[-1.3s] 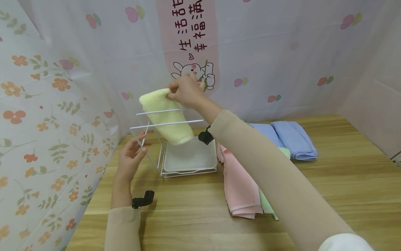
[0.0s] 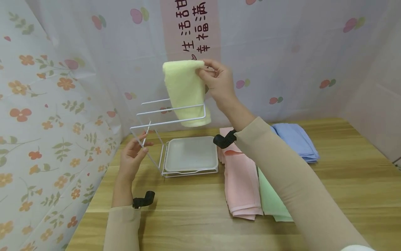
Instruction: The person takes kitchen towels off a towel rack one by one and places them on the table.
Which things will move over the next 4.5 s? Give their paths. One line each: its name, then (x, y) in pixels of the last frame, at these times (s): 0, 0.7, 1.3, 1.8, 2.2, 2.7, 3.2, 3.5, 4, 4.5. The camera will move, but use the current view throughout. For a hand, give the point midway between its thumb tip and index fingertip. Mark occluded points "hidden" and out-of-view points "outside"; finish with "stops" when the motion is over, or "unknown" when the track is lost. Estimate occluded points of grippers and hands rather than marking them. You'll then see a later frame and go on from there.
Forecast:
yellow towel: (187, 92) (203, 74) (218, 76) (248, 81) (269, 97) (296, 123) (325, 163) (328, 179) (326, 184) (324, 188)
right hand: (198, 67) (228, 53) (242, 55) (267, 65) (285, 77) (311, 103) (332, 140) (329, 155) (323, 161) (318, 165)

